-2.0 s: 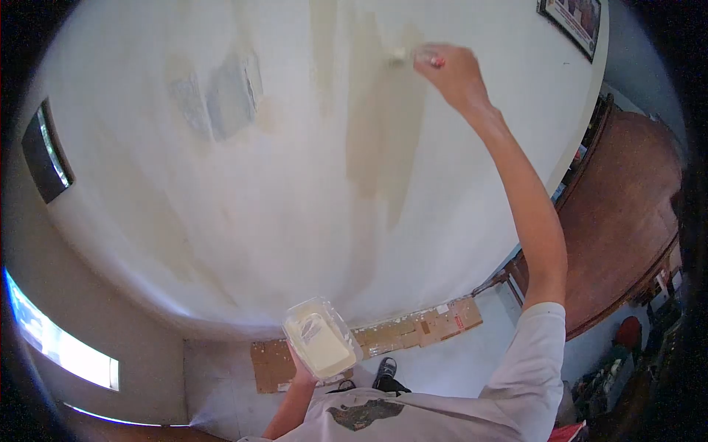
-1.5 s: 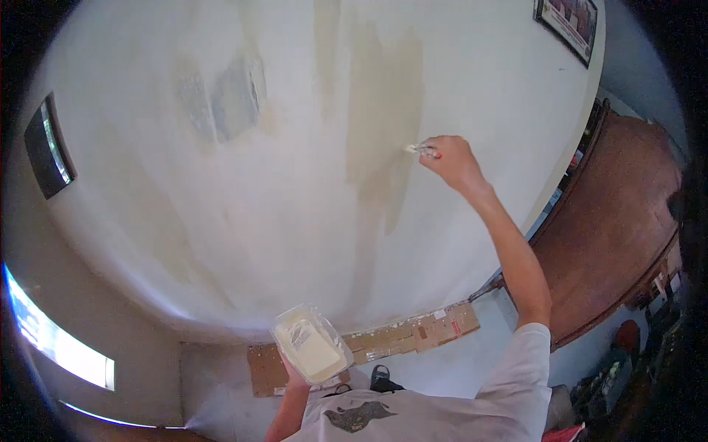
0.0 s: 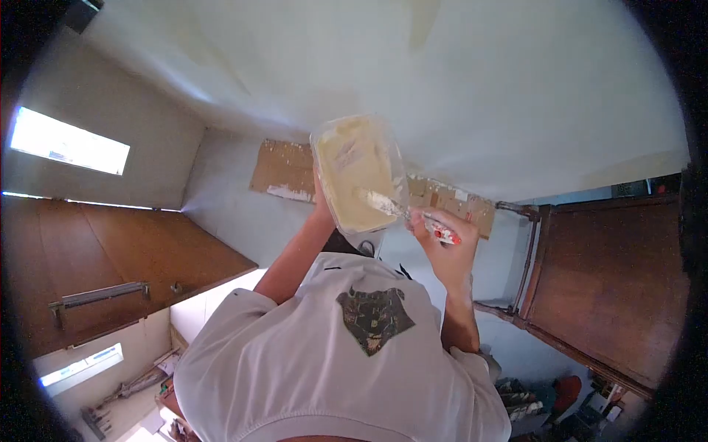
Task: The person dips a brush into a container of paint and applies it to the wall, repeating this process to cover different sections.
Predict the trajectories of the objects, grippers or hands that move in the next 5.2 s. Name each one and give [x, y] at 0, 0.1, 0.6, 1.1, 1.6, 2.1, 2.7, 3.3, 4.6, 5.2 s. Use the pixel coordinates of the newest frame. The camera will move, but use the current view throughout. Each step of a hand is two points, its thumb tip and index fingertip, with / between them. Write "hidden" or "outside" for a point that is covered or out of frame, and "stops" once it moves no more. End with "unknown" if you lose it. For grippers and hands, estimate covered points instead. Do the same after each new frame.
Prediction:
clear plastic paint container: [358, 173] [360, 174] [367, 181] [335, 166] [243, 115] [226, 101] [226, 97] hidden [227, 104] [242, 93]
paintbrush with red-tipped handle: [407, 214] [406, 214] [402, 201] [387, 164] outside outside [332, 8] outside outside [231, 78]
left hand: [324, 159]/[353, 149] [324, 158]/[356, 148] [332, 163]/[362, 153] [299, 157]/[326, 142] [215, 110]/[237, 94] [204, 93]/[225, 81] [207, 92]/[227, 80] unknown
right hand: [411, 222]/[412, 212] [409, 221]/[410, 212] [428, 198]/[418, 199] [421, 170]/[413, 171] outside outside [329, 21]/[336, 8] outside outside [237, 86]/[237, 72]

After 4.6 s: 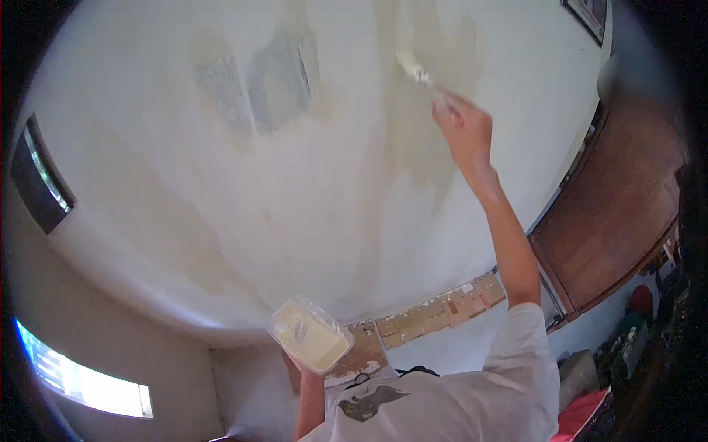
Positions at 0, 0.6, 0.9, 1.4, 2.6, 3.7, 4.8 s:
clear plastic paint container: [311, 336] [324, 319] [327, 318] [331, 321] [338, 320] stops
paintbrush with red-tipped handle: [429, 84] [363, 311] [355, 325] [360, 312] [372, 305] [489, 53] outside
left hand: [284, 337]/[297, 318] [296, 319]/[315, 303] [293, 320]/[312, 299] [297, 324]/[321, 304] [308, 326]/[326, 307] [310, 324]/[332, 303] [308, 320]/[328, 299]
right hand: [438, 106]/[437, 94] [381, 315]/[371, 302] [365, 331]/[355, 321] [369, 301]/[367, 305] [394, 299]/[388, 306] [507, 63]/[498, 56] outside

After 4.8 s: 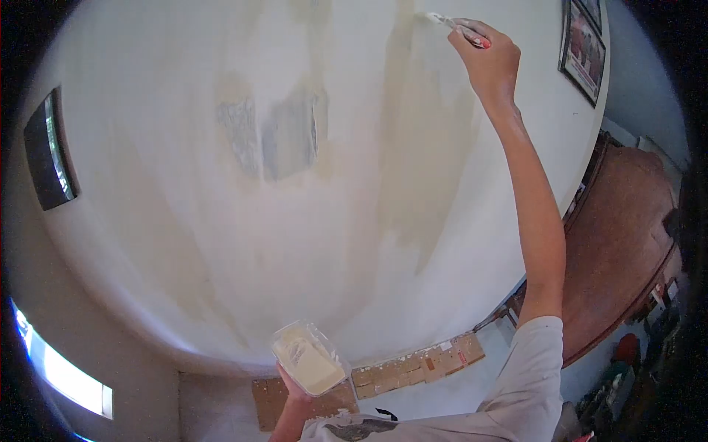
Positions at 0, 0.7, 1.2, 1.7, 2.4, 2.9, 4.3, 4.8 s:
clear plastic paint container: [309, 358] [309, 357] [310, 358] [311, 359] [307, 360] [343, 369] [345, 369] [369, 389]
paintbrush with red-tipped handle: [458, 29] [420, 91] [422, 58] [394, 135] [349, 348] [375, 371] [375, 361] [409, 373]
left hand: [278, 355]/[301, 339] [279, 353]/[303, 340] [278, 353]/[303, 339] [277, 352]/[303, 338] [278, 355]/[296, 343] [313, 364]/[329, 352] [314, 363]/[334, 351] [341, 385]/[360, 368]
right hand: [453, 34]/[457, 33] [421, 86]/[440, 90] [422, 66]/[432, 61] [403, 139]/[409, 139] [361, 354]/[357, 346] [382, 383]/[375, 368] [397, 362]/[387, 361] [431, 370]/[424, 374]

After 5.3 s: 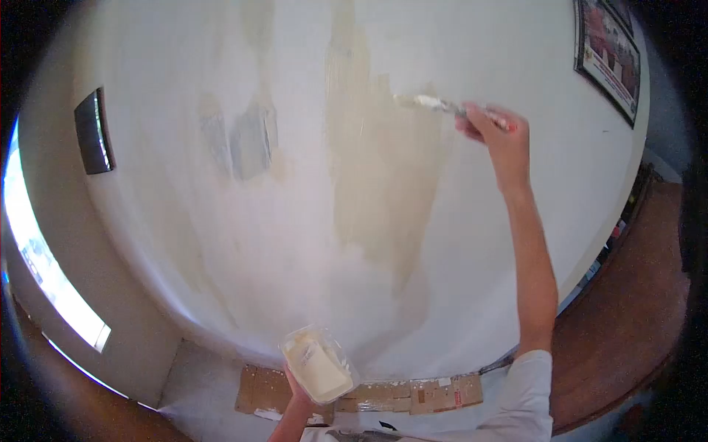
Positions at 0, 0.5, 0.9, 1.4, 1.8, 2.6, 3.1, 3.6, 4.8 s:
clear plastic paint container: [317, 365] [333, 386] [328, 384] [332, 377] [327, 377] [326, 374] [329, 369] [329, 369] [334, 349]
paintbrush with red-tipped handle: [458, 110] [446, 73] [465, 73] [486, 138] [502, 92] [495, 46] [499, 121] [506, 92] [363, 333]
left hand: [285, 355]/[312, 339] [301, 382]/[320, 365] [295, 377]/[317, 361] [300, 365]/[326, 354] [294, 366]/[317, 354] [290, 358]/[319, 347] [296, 356]/[324, 345] [295, 356]/[323, 344] [295, 333]/[328, 325]
right hand: [470, 110]/[464, 110] [455, 71]/[460, 52] [461, 79]/[475, 81] [487, 139]/[497, 138] [503, 96]/[511, 97] [495, 49]/[504, 54] [501, 116]/[509, 113] [509, 88]/[515, 88] [381, 340]/[376, 329]

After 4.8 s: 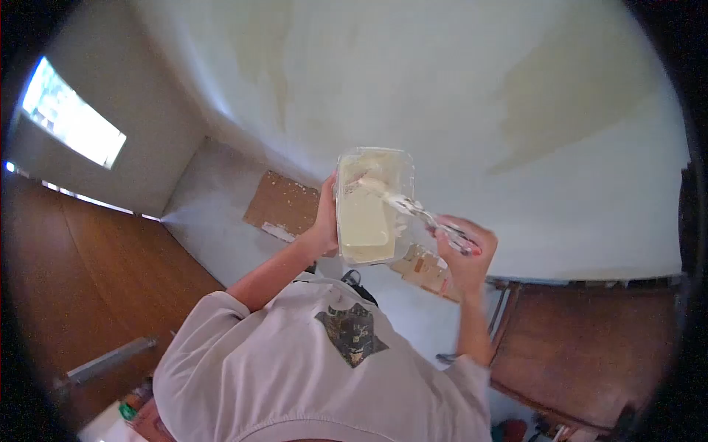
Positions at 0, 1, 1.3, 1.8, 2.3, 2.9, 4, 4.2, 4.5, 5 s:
clear plastic paint container: [372, 204] [409, 197] [407, 201] [409, 205] [377, 198] [351, 187] [293, 179] stops
paintbrush with red-tipped handle: [420, 213] [440, 234] [441, 237] [445, 221] [539, 141] hidden hidden hidden hidden hidden
left hand: [334, 171]/[374, 172] [379, 164]/[412, 165] [375, 169]/[409, 168] [384, 176]/[407, 172] [344, 172]/[374, 163] [311, 165]/[352, 154] [261, 156]/[295, 148] [259, 155]/[299, 147] [256, 156]/[295, 145] [261, 157]/[299, 150]
right hand: [436, 235]/[436, 217] [437, 252]/[443, 229] [442, 252]/[443, 234] [467, 237]/[457, 232] [552, 171]/[548, 167] unknown

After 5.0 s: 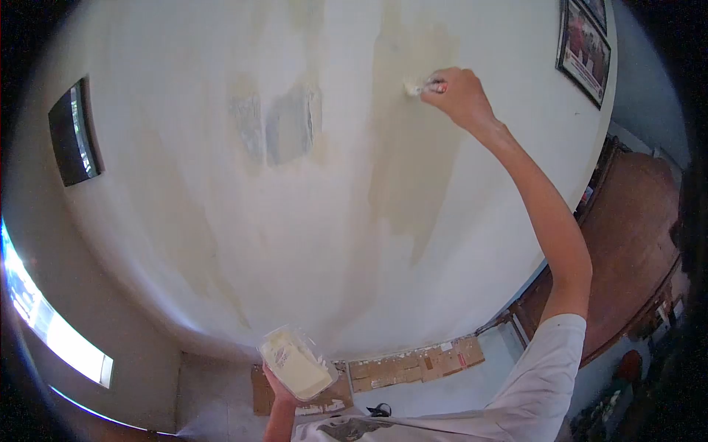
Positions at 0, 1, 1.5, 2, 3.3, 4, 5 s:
clear plastic paint container: [298, 364] [296, 377] [299, 384] [294, 385] [328, 373] [337, 368] [333, 362]
paintbrush with red-tipped handle: [426, 87] [420, 101] [439, 65] [465, 44] [358, 376] [363, 365] [354, 364]
left hand: [265, 357]/[288, 341] [265, 371]/[285, 355] [269, 377]/[289, 362] [265, 380]/[285, 363] [292, 364]/[318, 349] [301, 357]/[323, 344] [304, 355]/[324, 341]
right hand: [428, 94]/[436, 91] [419, 116]/[433, 114] [439, 73]/[443, 73] [462, 51]/[465, 40] [373, 388]/[361, 374] [367, 378]/[358, 363] [358, 372]/[354, 359]

